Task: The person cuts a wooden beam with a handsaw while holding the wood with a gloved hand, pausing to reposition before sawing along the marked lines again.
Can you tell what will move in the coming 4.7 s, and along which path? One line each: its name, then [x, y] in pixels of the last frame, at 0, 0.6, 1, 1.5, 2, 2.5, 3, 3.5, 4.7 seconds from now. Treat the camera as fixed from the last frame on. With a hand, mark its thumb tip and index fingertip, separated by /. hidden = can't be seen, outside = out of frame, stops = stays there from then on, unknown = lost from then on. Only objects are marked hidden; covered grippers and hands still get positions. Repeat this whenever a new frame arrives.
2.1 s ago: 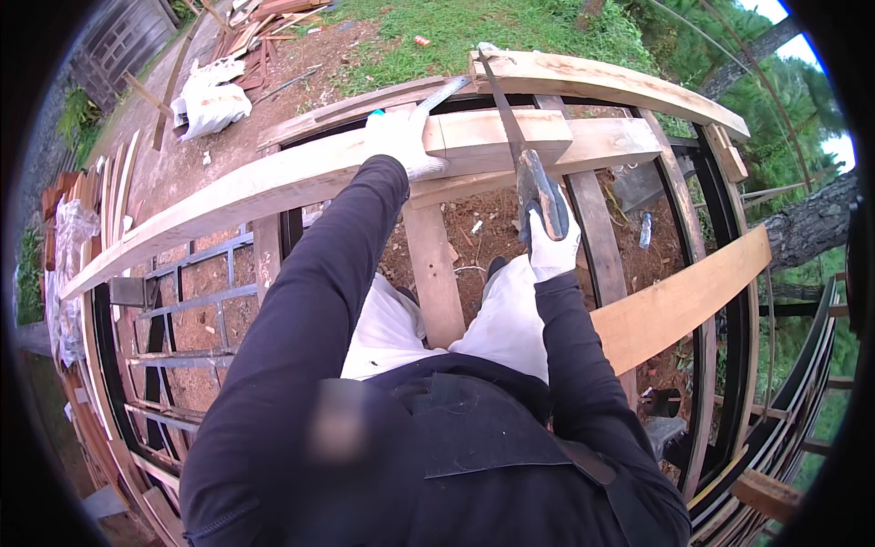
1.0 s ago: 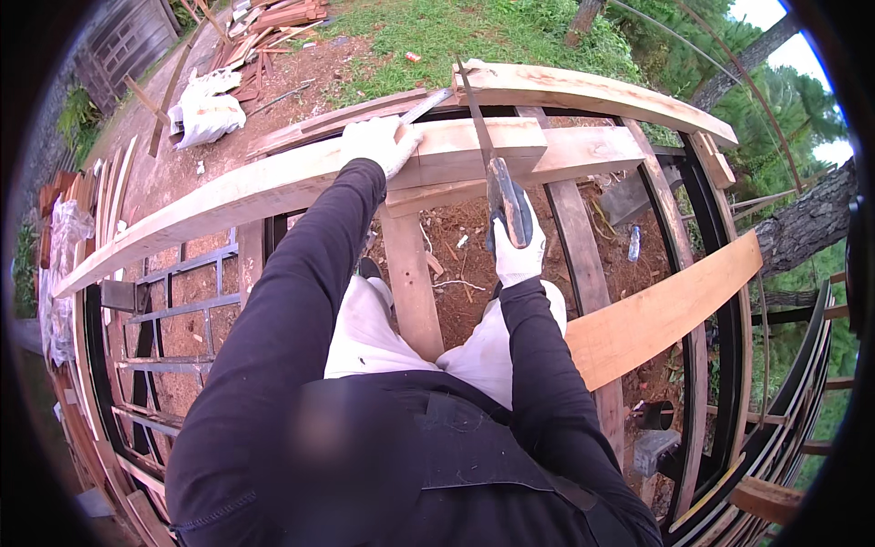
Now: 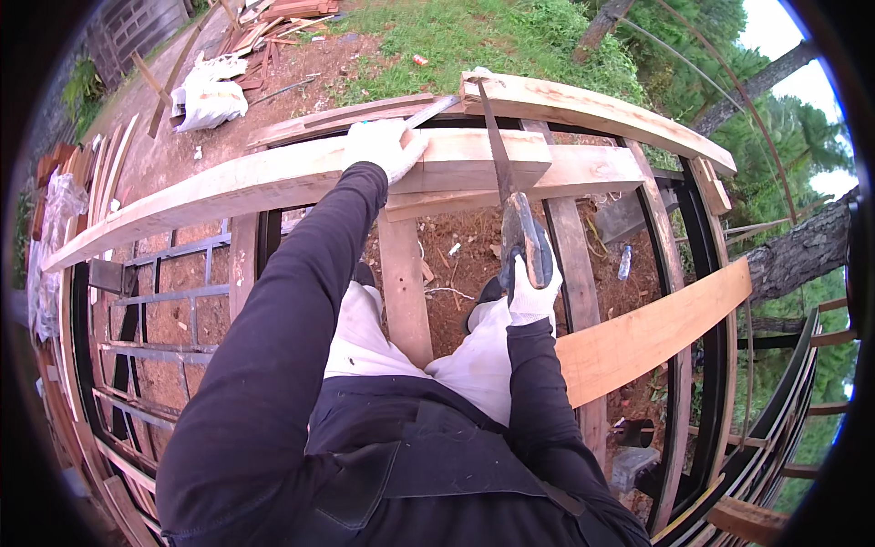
handsaw with dark worn handle: [511, 194] [513, 227] [515, 225] [509, 196] [504, 180] [509, 170] [504, 178] [501, 156] [515, 192]
left hand: [423, 141]/[402, 134] [483, 150]/[446, 138] [484, 152]/[442, 139] [485, 153]/[443, 138] [491, 155]/[445, 138] [490, 151]/[447, 136] [434, 180]/[425, 132] [435, 182]/[425, 135] [432, 175]/[420, 126]
right hand: [516, 254]/[535, 228] [516, 302]/[536, 270] [523, 295]/[540, 263] [516, 261]/[537, 230] [506, 242]/[527, 212] [511, 228]/[532, 202] [508, 240]/[527, 215] [504, 223]/[525, 199] [515, 282]/[537, 260]

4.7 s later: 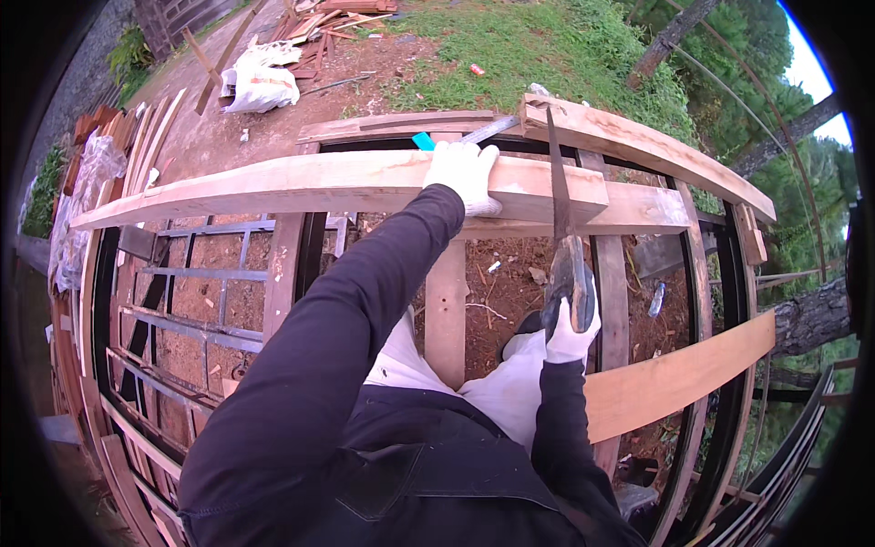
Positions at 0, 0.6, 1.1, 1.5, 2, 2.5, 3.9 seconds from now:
handsaw with dark worn handle: [565, 230] [556, 266] [555, 234] [557, 181] [558, 191] [562, 245] [558, 224]
left hand: [483, 201]/[477, 147] [485, 202]/[478, 151] [483, 200]/[477, 149] [486, 204]/[479, 152] [488, 203]/[484, 148] [529, 170]/[526, 153] [523, 164]/[525, 146]
right hand: [552, 321]/[576, 300] [546, 362]/[563, 337] [556, 323]/[574, 299] [556, 238]/[576, 217] [558, 239]/[579, 218] [560, 308]/[584, 275] [556, 312]/[578, 285]

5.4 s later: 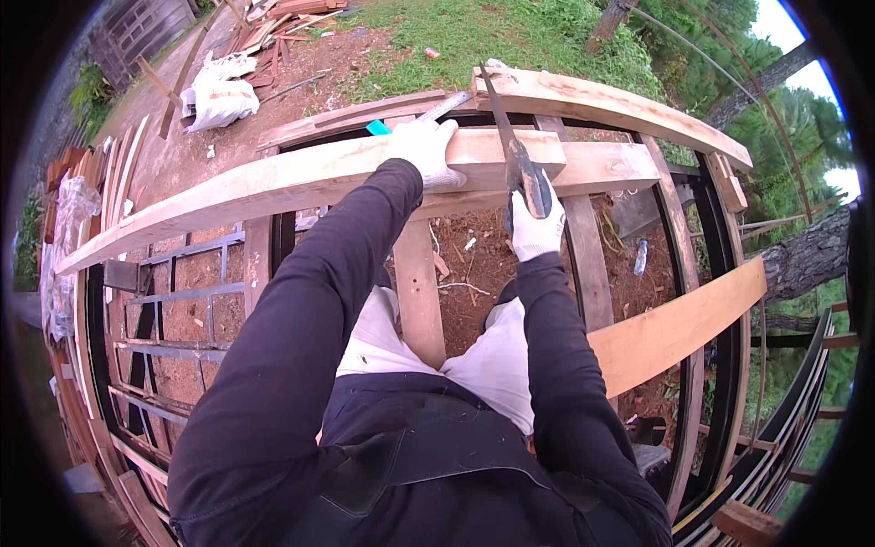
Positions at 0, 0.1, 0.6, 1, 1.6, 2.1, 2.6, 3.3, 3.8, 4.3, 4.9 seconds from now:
handsaw with dark worn handle: [513, 148] [524, 234] [514, 204] [517, 142] [511, 146] [516, 138] [517, 154] [515, 172] [516, 152] [508, 149] [500, 139]
left hand: [460, 179]/[450, 129] [454, 180]/[445, 129] [453, 178]/[443, 129] [463, 178]/[453, 129] [458, 178]/[448, 129] [461, 178]/[450, 128] [465, 181]/[455, 131] [458, 180]/[447, 130] [459, 180]/[450, 130] [455, 182]/[447, 129] [439, 175]/[439, 116]
right hand: [518, 208]/[535, 186] [528, 294]/[546, 265] [523, 273]/[537, 246] [520, 199]/[537, 177] [521, 206]/[536, 185] [519, 188]/[534, 168] [523, 210]/[542, 188] [524, 232]/[540, 207] [521, 206]/[539, 183] [506, 192]/[526, 170] [488, 173]/[511, 149]

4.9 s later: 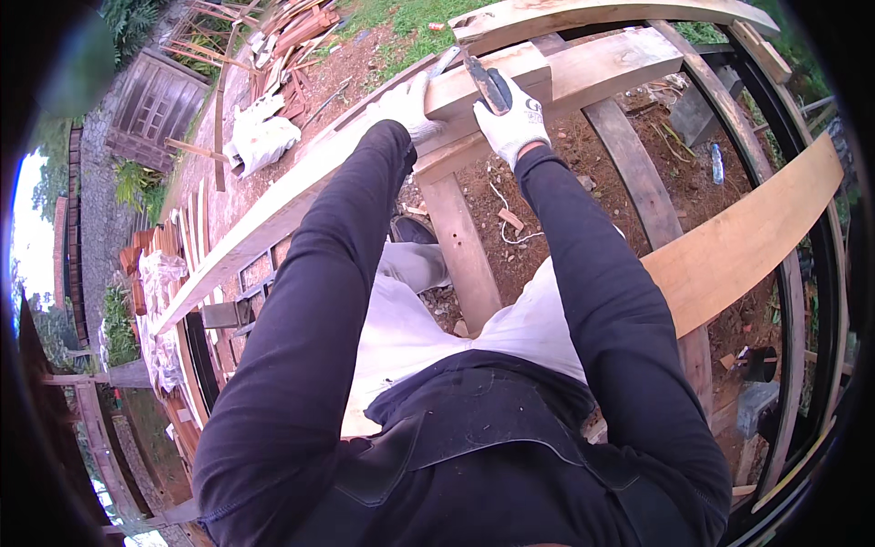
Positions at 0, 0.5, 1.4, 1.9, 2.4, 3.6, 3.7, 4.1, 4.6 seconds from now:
handsaw with dark worn handle: [474, 68] [476, 68] [630, 240] [612, 234] [643, 264] [659, 525] [677, 541] outside [702, 533]
left hand: [444, 126]/[424, 75] [437, 128]/[424, 76] [431, 106]/[425, 59] [425, 105]/[420, 63] [445, 138]/[438, 62] [472, 136]/[465, 76] [473, 135]/[465, 76] [465, 129]/[452, 76] [458, 114]/[441, 72]
right hand: [475, 104]/[494, 75] [471, 111]/[489, 83] [587, 320]/[603, 297] [575, 275]/[591, 254] [581, 314]/[620, 286] [611, 507]/[654, 536] [631, 519]/[669, 545] outside [667, 517]/[695, 538]

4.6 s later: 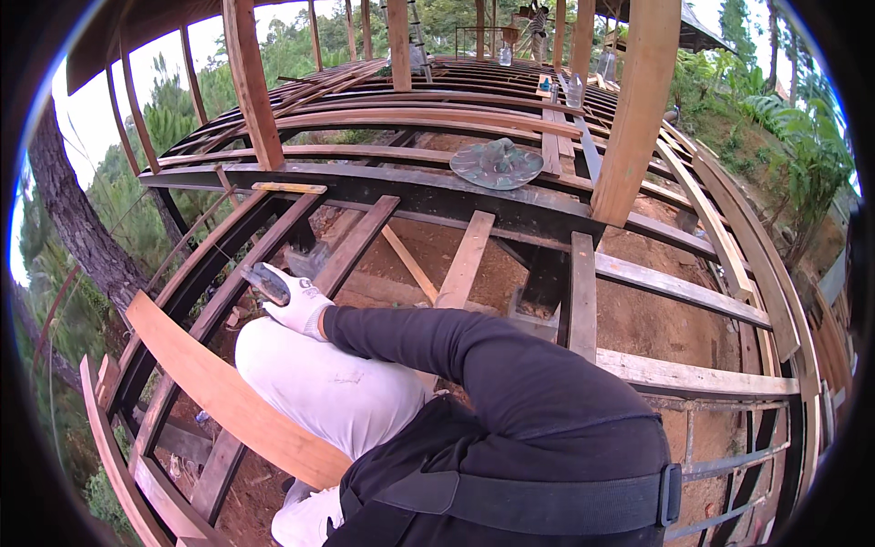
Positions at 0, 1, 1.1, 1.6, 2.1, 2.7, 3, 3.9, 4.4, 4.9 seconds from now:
handsaw with dark worn handle: [249, 273] [226, 229] [197, 212] [104, 339] [195, 542] [227, 527] [224, 545] [228, 539] outside outside
right hand: [264, 306]/[262, 266] [269, 233]/[260, 214] [252, 216]/[239, 200] [155, 319]/[144, 316] [216, 514]/[188, 507] [246, 487]/[221, 494] [238, 514]/[213, 515] [242, 516]/[221, 517] [240, 522]/[220, 524] [235, 544]/[217, 542]

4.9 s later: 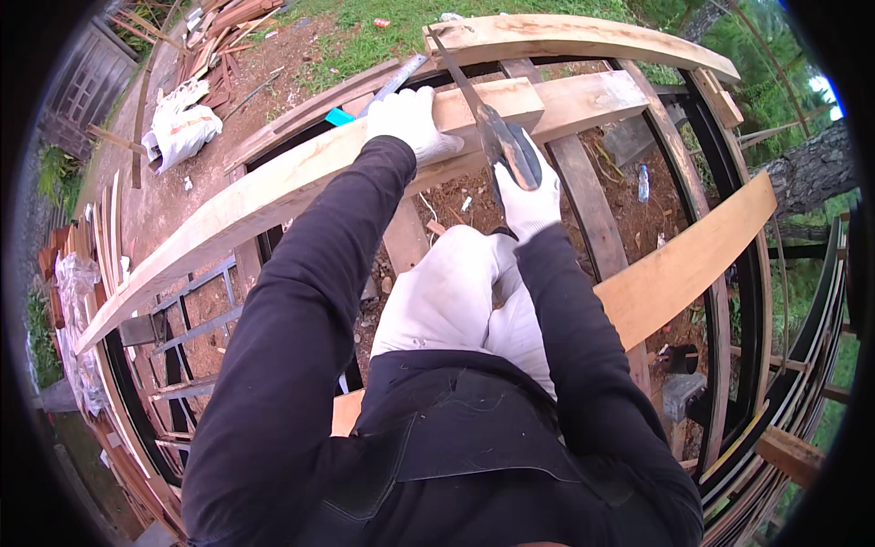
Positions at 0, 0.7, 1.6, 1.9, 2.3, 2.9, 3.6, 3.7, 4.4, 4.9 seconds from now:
handsaw with dark worn handle: [483, 114] [498, 228] [536, 119] [547, 247] [486, 203] [562, 245] [510, 139] [499, 109] [511, 195] [499, 170]
left hand: [454, 136]/[422, 98] [449, 140]/[419, 99] [467, 139]/[439, 104] [463, 137]/[433, 95] [454, 141]/[424, 108] [460, 141]/[432, 101] [461, 136]/[433, 97] [465, 139]/[435, 99] [452, 141]/[424, 100] [449, 142]/[421, 92]
right hand: [509, 207]/[525, 173] [546, 309]/[562, 273] [532, 178]/[551, 156] [546, 283]/[563, 245] [553, 321]/[568, 293] [564, 270]/[576, 247] [519, 190]/[536, 165] [515, 170]/[532, 143] [533, 302]/[550, 261] [518, 285]/[537, 237]

